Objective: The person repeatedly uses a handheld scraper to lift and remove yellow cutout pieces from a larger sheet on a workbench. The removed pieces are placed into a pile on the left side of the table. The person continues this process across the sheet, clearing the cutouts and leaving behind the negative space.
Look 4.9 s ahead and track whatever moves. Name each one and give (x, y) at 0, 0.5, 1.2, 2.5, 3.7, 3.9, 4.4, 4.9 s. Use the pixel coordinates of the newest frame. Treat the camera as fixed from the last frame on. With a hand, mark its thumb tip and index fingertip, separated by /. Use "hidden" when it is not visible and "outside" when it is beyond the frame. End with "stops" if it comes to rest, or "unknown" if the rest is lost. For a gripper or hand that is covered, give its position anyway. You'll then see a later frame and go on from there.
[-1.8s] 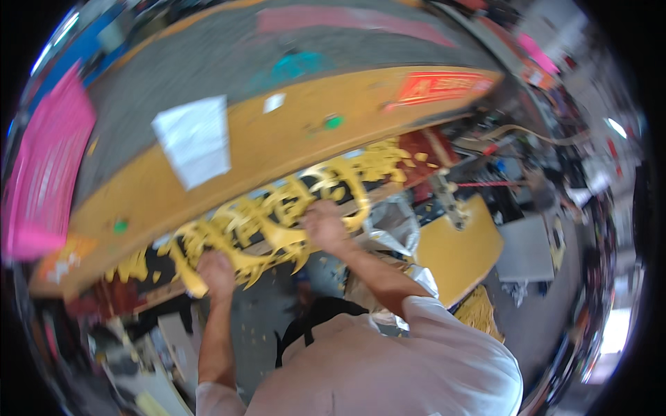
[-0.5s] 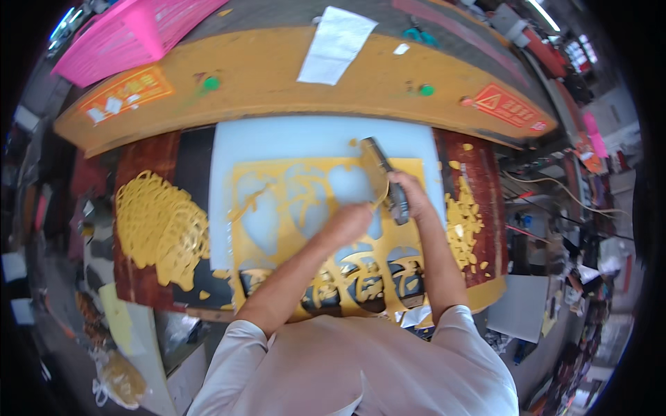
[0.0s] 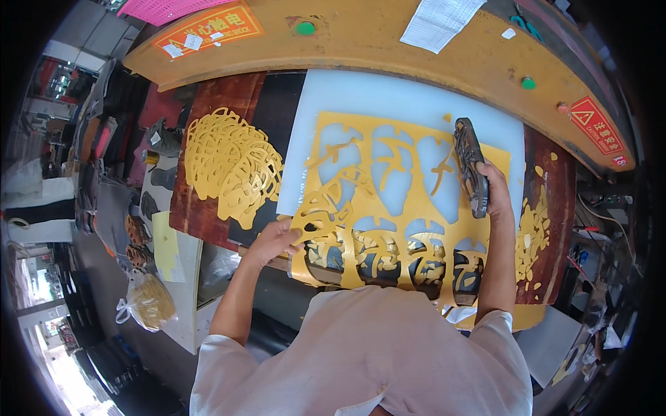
dark metal cutting die: (471, 166) (440, 168) (443, 177) (487, 189) hidden hidden (491, 172) (471, 198)
large yellow sheet with cut holes: (401, 206) (401, 206) (401, 206) (411, 201) (437, 234) (421, 238) (410, 189) (401, 211)
yellow lattice cutout piece: (328, 203) (350, 198) (307, 212) hidden hidden hidden hidden hidden
sliding press table with white cutting board: (385, 177) (385, 177) (385, 177) (385, 177) (431, 200) (420, 208) (405, 173) (393, 185)
left hand: (301, 227)/(303, 231) (344, 180)/(343, 190) (306, 183)/(314, 191) (393, 220)/(401, 211) (418, 257)/(407, 251) (409, 262)/(401, 256) (425, 237)/(421, 233) (451, 250)/(451, 240)
right hand: (479, 163)/(468, 156) (434, 186)/(444, 162) (416, 232)/(413, 226) (496, 188)/(500, 182) (474, 277)/(479, 271) (469, 278)/(476, 270) (483, 220)/(492, 208) (465, 203)/(470, 190)

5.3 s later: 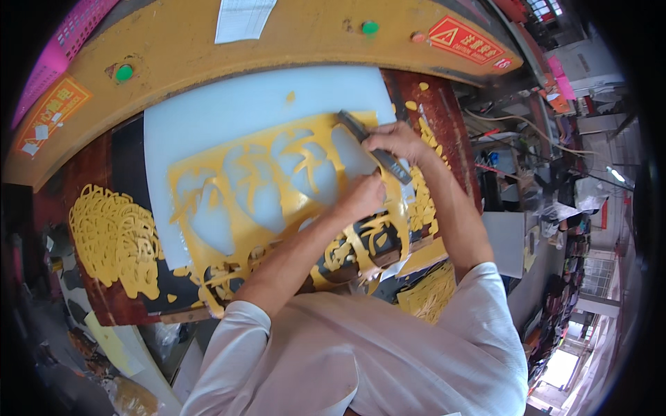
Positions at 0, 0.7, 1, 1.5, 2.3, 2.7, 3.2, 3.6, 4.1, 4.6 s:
dark metal cutting die: (375, 148) (359, 161) (362, 168) (362, 168) (362, 168) (362, 168) (351, 153) (461, 167) (466, 201) (466, 199)
yellow lattice cutout piece: (377, 172) (249, 256) (242, 223) (231, 240) (167, 272) (133, 290) hidden hidden hidden hidden
left hand: (388, 188)/(379, 184) (228, 246)/(231, 240) (226, 219)/(228, 223) (189, 250)/(196, 253) (251, 248)/(242, 257) (101, 276)/(105, 273) (243, 226)/(229, 202) stops
right hand: (367, 145)/(364, 139) (354, 175)/(360, 148) (299, 231)/(292, 190) (273, 215)/(258, 216) (267, 245)/(256, 239) (314, 215)/(308, 207) (346, 181)/(356, 150) (484, 168)/(461, 149) (480, 213)/(467, 188) (482, 200)/(465, 189)

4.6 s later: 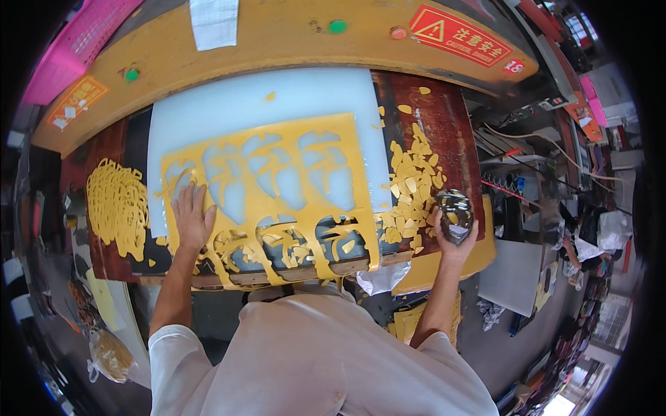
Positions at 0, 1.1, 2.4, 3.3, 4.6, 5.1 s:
dark metal cutting die: (454, 215) hidden hidden hidden (382, 172) (382, 172)
large yellow sheet with cut holes: (271, 203) (271, 215) (505, 399) (466, 364) hidden hidden
left hand: (212, 209)/(202, 188) (194, 174)/(175, 147) (546, 376)/(546, 375) (392, 326)/(385, 322) (184, 267)/(166, 262) (149, 219)/(142, 203)
right hand: (474, 219)/(456, 205) (333, 150)/(327, 121) outside (416, 341)/(413, 335) (173, 238)/(165, 225) (233, 193)/(227, 187)

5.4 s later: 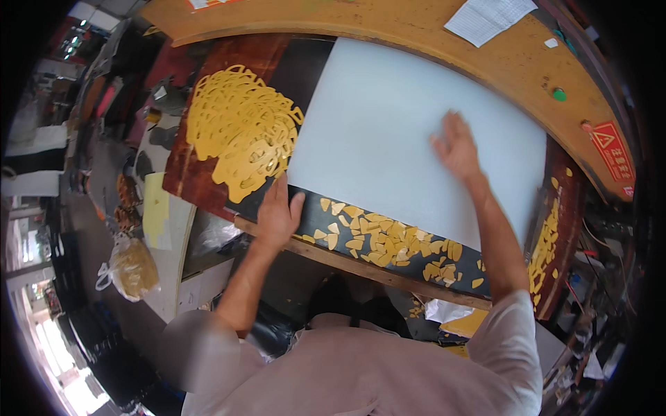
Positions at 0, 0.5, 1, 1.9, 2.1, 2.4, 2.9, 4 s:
dark metal cutting die: (535, 222) (535, 222) (535, 222) (535, 222) (535, 222) (535, 222) (539, 228) (521, 214)
pile of small yellow scraps: (545, 248) (545, 248) (545, 248) (545, 248) (545, 248) (545, 248) (531, 282) (538, 247)
left hand: (293, 197)/(280, 176) (391, 221)/(357, 210) (494, 275)/(486, 253) (472, 300)/(478, 280) (436, 269)/(436, 247) (438, 243)/(412, 221) (498, 265)/(500, 248) (498, 218)/(502, 209)
right hand: (428, 138)/(441, 115) (450, 275)/(451, 263) (499, 310)/(500, 304) (473, 288)/(470, 277) (480, 288)/(482, 277) (486, 288)/(488, 281) (541, 238)/(544, 223) (542, 191)/(543, 177)

